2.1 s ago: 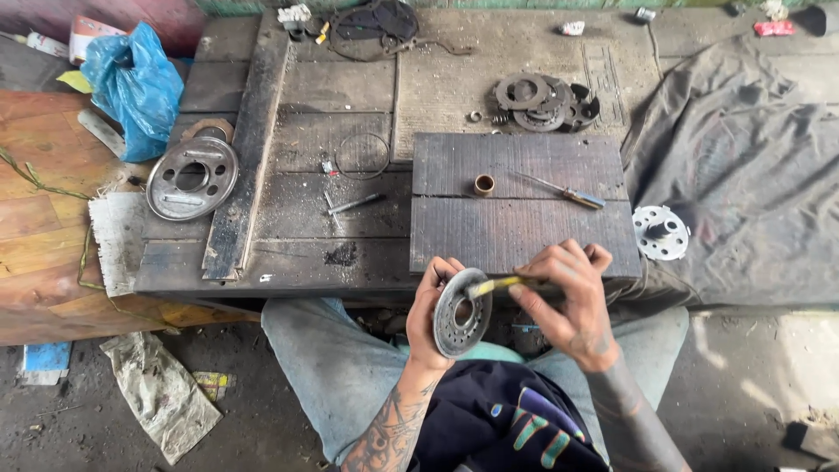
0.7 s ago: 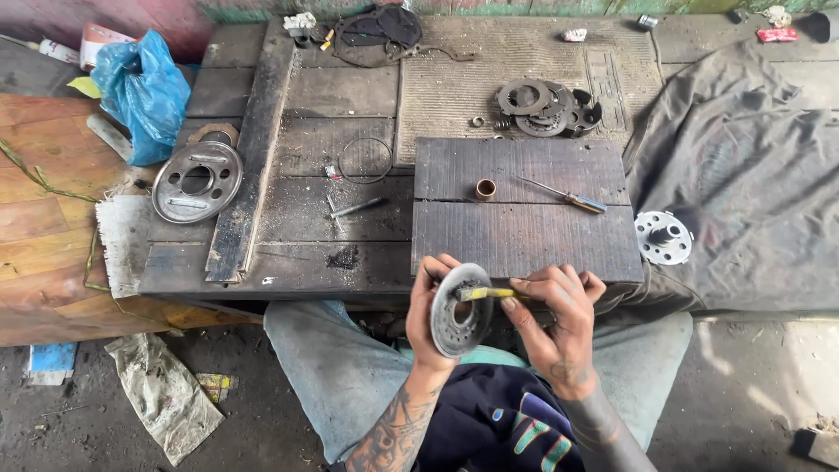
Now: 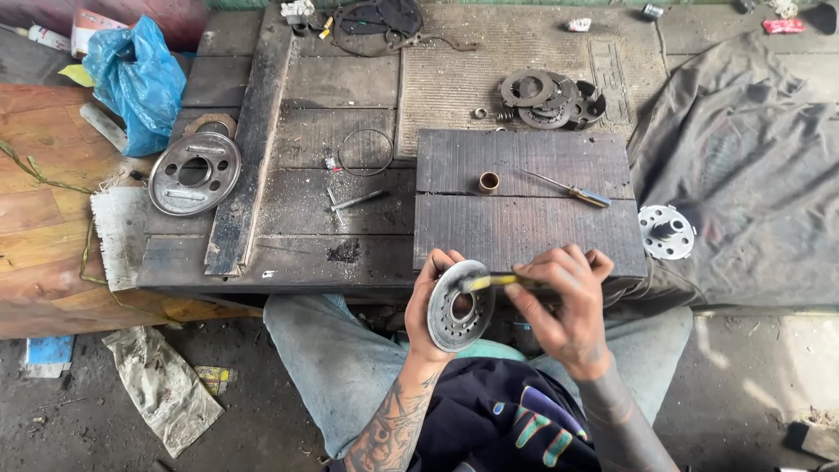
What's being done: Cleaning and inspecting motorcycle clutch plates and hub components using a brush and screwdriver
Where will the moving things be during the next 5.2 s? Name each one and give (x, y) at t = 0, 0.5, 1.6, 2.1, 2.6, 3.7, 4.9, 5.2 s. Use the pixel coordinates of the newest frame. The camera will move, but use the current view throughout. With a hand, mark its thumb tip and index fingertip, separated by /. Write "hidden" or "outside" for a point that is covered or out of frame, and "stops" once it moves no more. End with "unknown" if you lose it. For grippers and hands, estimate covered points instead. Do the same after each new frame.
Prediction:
round metal clutch hub with gear: (461, 305) (460, 301) (448, 303) (450, 302) (467, 295) (481, 306) (438, 312) (456, 324)
yellow-handled brush: (515, 279) (514, 278) (499, 313) (515, 292) (539, 280) (555, 291) (498, 310) (493, 312)
left hand: (446, 285)/(445, 284) (441, 266)/(454, 257) (432, 265)/(449, 264) (426, 272)/(445, 255) (458, 265)/(469, 260) (477, 273)/(487, 272) (395, 313)/(399, 276) (415, 321)/(431, 299)
right hand: (500, 286)/(513, 279) (501, 284)/(511, 280) (493, 319)/(498, 312) (508, 302)/(516, 295) (539, 282)/(550, 276) (558, 294)/(570, 289) (532, 361)/(505, 310) (522, 357)/(497, 312)

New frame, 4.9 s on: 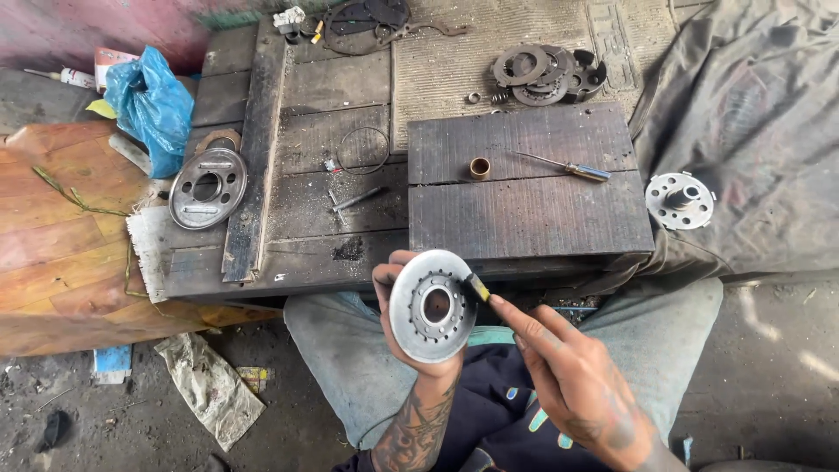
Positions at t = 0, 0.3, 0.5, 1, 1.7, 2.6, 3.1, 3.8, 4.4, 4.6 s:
round metal clutch hub with gear: (434, 305) (446, 316) (428, 312) (423, 312) (431, 305) (451, 316) (428, 311) (437, 296) (425, 282) (431, 283)
yellow-handled brush: (490, 300) (484, 302) (471, 306) (463, 306) (463, 281) (547, 259) (498, 302) (472, 297) (458, 300) (460, 292)
left hand: (393, 308)/(392, 272) (404, 316)/(422, 293) (392, 311)/(406, 291) (381, 311)/(401, 290) (390, 299)/(414, 283) (427, 300)/(443, 296) (402, 300)/(410, 279) (405, 287)/(408, 269) (402, 274)/(406, 248) (407, 274)/(410, 248)
right hand: (528, 349)/(496, 300) (517, 346)/(486, 302) (517, 352)/(477, 306) (500, 347)/(463, 308) (492, 319)/(461, 281) (550, 272)/(538, 233) (517, 322)/(502, 293) (492, 313)/(478, 284) (484, 315)/(466, 292) (480, 301)/(462, 290)

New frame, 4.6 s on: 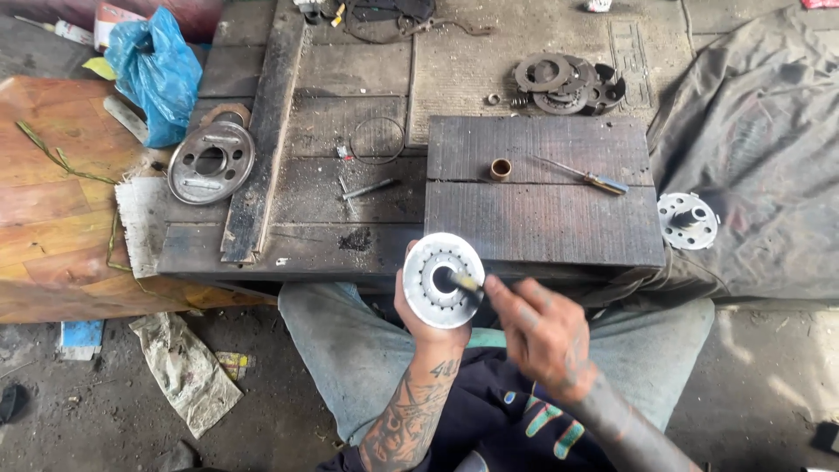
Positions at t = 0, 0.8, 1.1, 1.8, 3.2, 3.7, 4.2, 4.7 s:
round metal clutch hub with gear: (443, 279) (440, 283) (437, 284) (442, 278) (470, 299) (491, 301) (487, 310) (485, 308)
yellow-handled brush: (480, 290) (487, 273) (477, 296) (490, 282) (557, 260) (563, 252) (539, 285) (511, 305)
left hand: (419, 268)/(425, 242) (421, 263)/(429, 238) (422, 262)/(431, 238) (431, 259)/(441, 236) (451, 264)/(468, 254) (468, 264)/(486, 259) (481, 275)/(488, 282) (481, 279)/(485, 282)
right hand: (499, 300)/(482, 288) (511, 284)/(489, 272) (507, 298)/(483, 286) (519, 287)/(494, 277) (527, 274)/(529, 270) (528, 255)/(528, 252) (501, 297)/(508, 299) (477, 319)/(478, 314)

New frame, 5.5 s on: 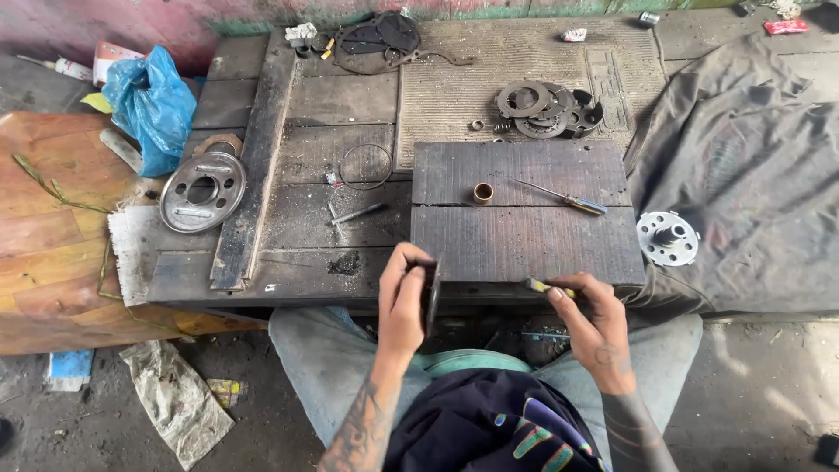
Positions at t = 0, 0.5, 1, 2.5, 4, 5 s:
round metal clutch hub with gear: (431, 296) (481, 250) (471, 245) (469, 243) (459, 241) (458, 242)
yellow-handled brush: (561, 290) (570, 268) (539, 245) (506, 201) (488, 227) (491, 241)
left hand: (422, 269)/(431, 270) (492, 257)/(491, 225) (470, 260)/(462, 232) (482, 256)/(467, 221) (460, 263)/(459, 219) (472, 256)/(451, 222)
right hand: (551, 295)/(547, 287) (556, 268)/(557, 262) (513, 254)/(515, 255) (503, 204)/(493, 189) (504, 232)/(476, 221) (498, 256)/(486, 235)

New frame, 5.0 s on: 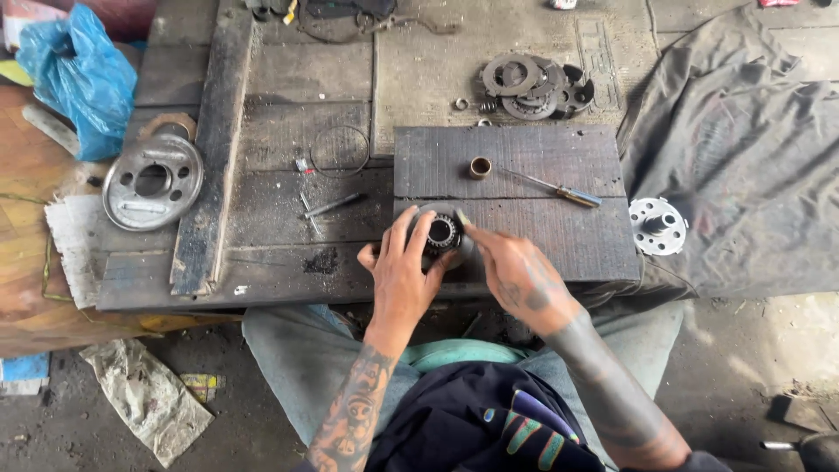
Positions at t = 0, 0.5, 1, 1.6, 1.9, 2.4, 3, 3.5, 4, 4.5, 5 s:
yellow-handled brush: (477, 236) (475, 240) (478, 249) (469, 238) (474, 248) (469, 236) (489, 250) stops
left hand: (456, 250)/(433, 213) (458, 246)/(427, 209) (449, 250)/(433, 207) (459, 245)/(426, 213) (459, 246)/(423, 216) (455, 245)/(423, 212) (461, 245)/(423, 223) (463, 242)/(422, 223) (463, 247)/(420, 227) (444, 255)/(430, 213) (457, 255)/(437, 215)
right hand: (485, 253)/(472, 229) (483, 252)/(471, 231) (486, 272)/(472, 237) (477, 264)/(462, 223) (483, 261)/(472, 223) (483, 266)/(465, 228) (485, 240)/(469, 226) (478, 253)/(467, 235) (489, 258)/(476, 235) (485, 260)/(469, 234) (496, 265)/(478, 231)

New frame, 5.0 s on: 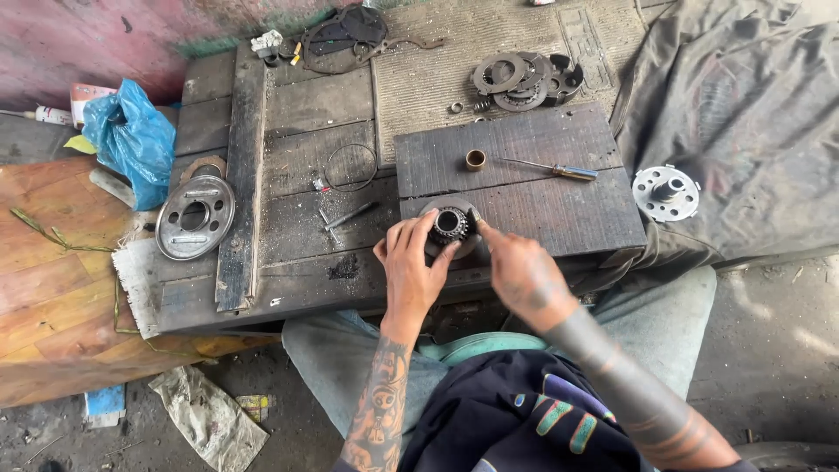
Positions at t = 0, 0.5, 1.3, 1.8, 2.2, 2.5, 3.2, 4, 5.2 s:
yellow-handled brush: (486, 236) (493, 247) (492, 244) (524, 226) (506, 214) (510, 209) (557, 180) (530, 263) (660, 309)
short brass bushing: (475, 160) (475, 160) (475, 160) (475, 160) (475, 160) (475, 160) (475, 160) (491, 272) (540, 339)
left hand: (462, 245)/(438, 210) (469, 243)/(436, 221) (463, 245)/(436, 221) (460, 250)/(431, 233) (438, 257)/(430, 218) (437, 258)/(432, 220) (443, 257)/(433, 214) (513, 291)/(485, 236) (557, 364)/(540, 325)
right hand: (500, 250)/(480, 222) (497, 251)/(485, 232) (500, 258)/(483, 232) (521, 230)/(508, 208) (488, 231)/(476, 239) (493, 230)/(484, 234) (530, 193)/(519, 185) (491, 288)/(492, 250) (603, 313)/(601, 300)

